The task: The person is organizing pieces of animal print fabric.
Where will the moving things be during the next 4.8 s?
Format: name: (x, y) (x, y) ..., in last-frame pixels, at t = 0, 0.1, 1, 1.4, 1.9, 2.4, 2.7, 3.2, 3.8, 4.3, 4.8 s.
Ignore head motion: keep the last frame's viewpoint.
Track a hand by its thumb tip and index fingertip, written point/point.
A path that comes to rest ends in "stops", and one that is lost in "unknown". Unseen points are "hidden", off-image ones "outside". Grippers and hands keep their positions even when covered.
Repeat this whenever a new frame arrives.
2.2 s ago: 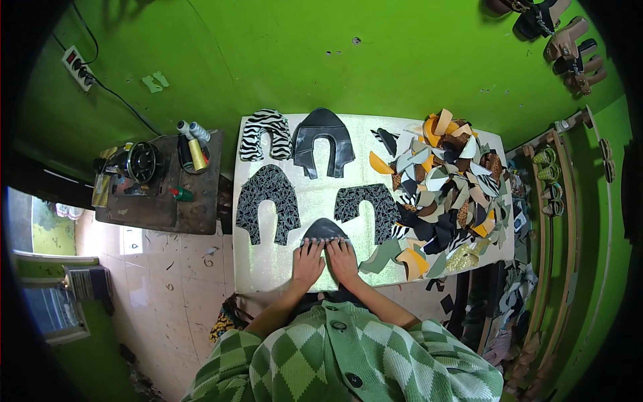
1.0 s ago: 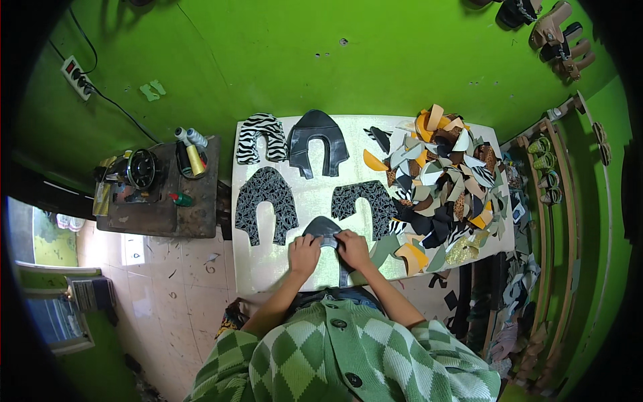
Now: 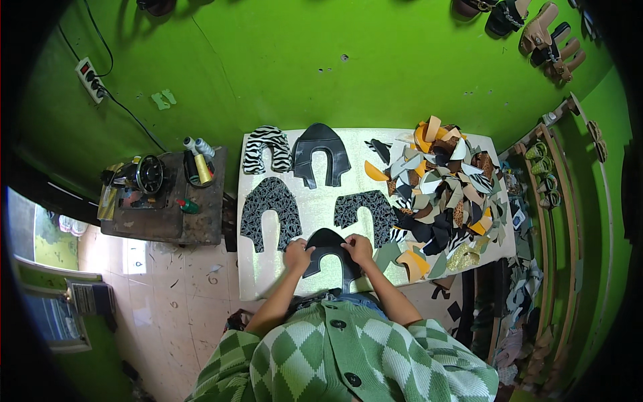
black U-shaped shoe upper: (327, 242) (328, 240) (321, 144) (319, 140) (318, 133) (319, 137) stops
gray leopard-print cutout: (369, 203) (369, 203) (369, 203) (369, 203) (369, 203) (369, 203) (369, 203) (361, 205) (367, 233) (380, 237) (396, 228)
left hand: (312, 250)/(304, 246) (313, 248)/(306, 245) (301, 149)/(291, 145) (301, 146)/(295, 143) (306, 155)/(304, 142) (311, 166)/(308, 151) (311, 168)/(308, 153) (339, 221)/(332, 205) (337, 231)/(331, 220) (348, 245)/(349, 223) (362, 233)/(362, 217)
right hand: (343, 245)/(349, 242) (346, 244)/(350, 241) (341, 149)/(345, 147) (339, 145)/(343, 145) (330, 158)/(328, 142) (329, 165)/(327, 148) (344, 172)/(343, 154) (368, 225)/(380, 203) (382, 246)/(385, 235) (392, 247)/(402, 223) (410, 226)/(413, 214)

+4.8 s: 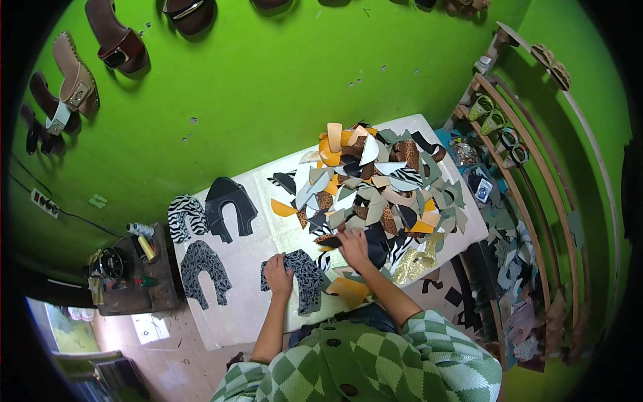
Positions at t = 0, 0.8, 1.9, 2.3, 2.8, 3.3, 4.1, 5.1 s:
zebra-print fabric piece: hidden hidden hidden hidden hidden hidden (319, 197) (316, 221)
black half-moon piece: hidden hidden hidden hidden hidden hidden (324, 208) (295, 209)
left hand: (290, 270)/(284, 256) (313, 264)/(315, 250) (322, 242)/(315, 225) (325, 250)/(324, 236) (289, 252)/(287, 240) (300, 247)/(299, 236) (307, 213)/(303, 210) (307, 227)/(305, 226)
right hand: (341, 248)/(338, 235) (353, 220)/(337, 200) (365, 214)/(349, 198) (321, 215)/(316, 193) (319, 181)/(320, 173) (363, 162)/(360, 169) (346, 186)/(342, 195) (345, 224)/(345, 219)

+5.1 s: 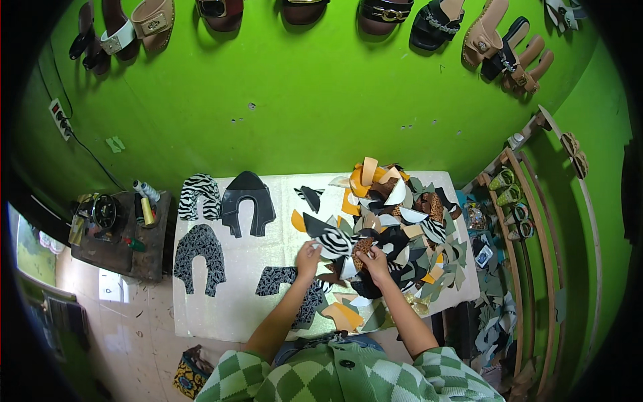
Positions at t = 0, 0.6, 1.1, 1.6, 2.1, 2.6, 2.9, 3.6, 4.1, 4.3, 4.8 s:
zebra-print fabric piece: (335, 244) (292, 242) stops
black half-moon piece: (316, 225) (316, 225) (312, 226) (313, 245) (313, 244) (314, 244) (315, 242) (314, 245) (310, 237) (304, 228) (301, 254)
bunch of yellow, tan and brown scraps: (375, 180) (375, 180) (375, 180) (374, 181) (411, 169) (439, 142) (402, 154) (350, 173) stops
bunch of pale blue-white cutouts: hidden hidden hidden hidden hidden hidden hidden (384, 187) (374, 196) (379, 167) (395, 147)
left hand: (321, 247)/(319, 245) (290, 261)/(287, 253) (293, 250)/(286, 241) (309, 251)/(302, 237) (307, 250)/(304, 237) (307, 248)/(304, 235) (309, 248)/(305, 235) (306, 248)/(302, 237) (302, 239)/(300, 235) (292, 228)/(287, 223) (291, 251)/(287, 244)
right hand: (358, 254)/(360, 250) (346, 239)/(349, 222) (319, 241)/(321, 231) (384, 210)/(387, 196) (429, 188)/(433, 180) (457, 150)/(459, 150) (417, 154)/(418, 158) (329, 226)/(328, 210) (388, 205)/(390, 191) (392, 167)/(396, 159) (405, 154)/(409, 151)

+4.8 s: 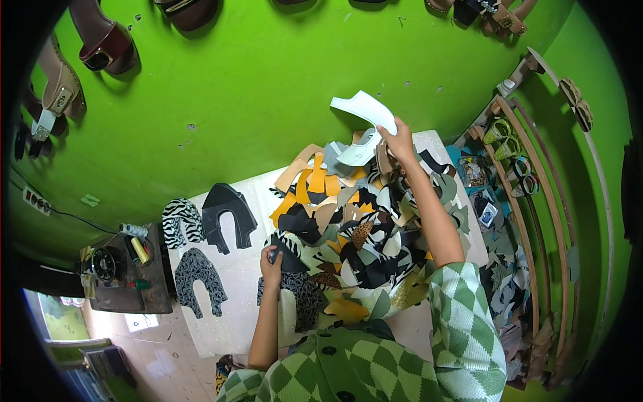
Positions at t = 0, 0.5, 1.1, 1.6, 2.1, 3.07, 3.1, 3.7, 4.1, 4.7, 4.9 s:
black half-moon piece: (288, 259) (287, 261) (299, 268) (292, 278) (305, 288) stops
bunch of pale blue-white cutouts: (363, 126) (333, 170) (327, 193) (327, 193) (327, 193) hidden hidden hidden hidden hidden hidden
bunch of black and brown leopard scraps: hidden (406, 174) (401, 183) (355, 144) stops
bunch of gray leopard, tan and white pieces: hidden hidden hidden hidden (316, 207) (318, 165) (320, 165) (310, 162) (305, 144) (338, 210) (348, 214)
bunch of sage green and black scraps: hidden hidden hidden hidden (379, 244) (422, 200) (425, 202) (440, 211) (444, 210) (439, 209) (435, 202)
left hand: (281, 254)/(276, 248) (280, 256)/(275, 250) (288, 259)/(283, 253) (281, 276)/(277, 267) (324, 223)/(319, 207) (304, 164)/(304, 162) (305, 161)/(306, 161) (319, 175)/(295, 150) (298, 145)/(291, 135) (338, 189)/(346, 196) (345, 201)/(352, 206)
right hand: (379, 127)/(383, 122) (378, 161)/(395, 142) (394, 202)/(401, 197) (357, 193)/(392, 165) (374, 257)/(381, 245) (420, 196)/(424, 195) (426, 196)/(430, 195) (445, 207)/(448, 206) (448, 207)/(454, 205) (447, 204)/(451, 202) (433, 202)/(441, 198)

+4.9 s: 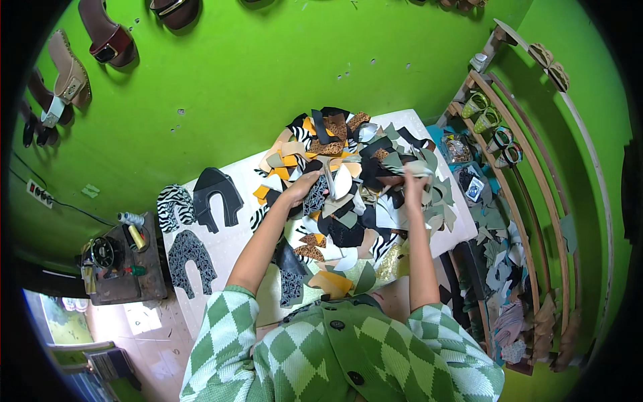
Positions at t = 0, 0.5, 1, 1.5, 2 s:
bunch of gray leopard, tan and white pieces: (325, 186) (296, 190) (266, 263) (271, 260) (274, 260)
bunch of sage green and black scraps: (410, 171) (385, 166) stops
left hand: (320, 173)/(328, 178) (293, 179)/(298, 177) (255, 270)/(254, 267) (263, 270)/(254, 262) (263, 271)/(256, 263)
right hand: (407, 169)/(417, 167) (327, 184)/(330, 182) (301, 249)/(303, 236) (303, 248)/(303, 248) (292, 258)/(295, 254)

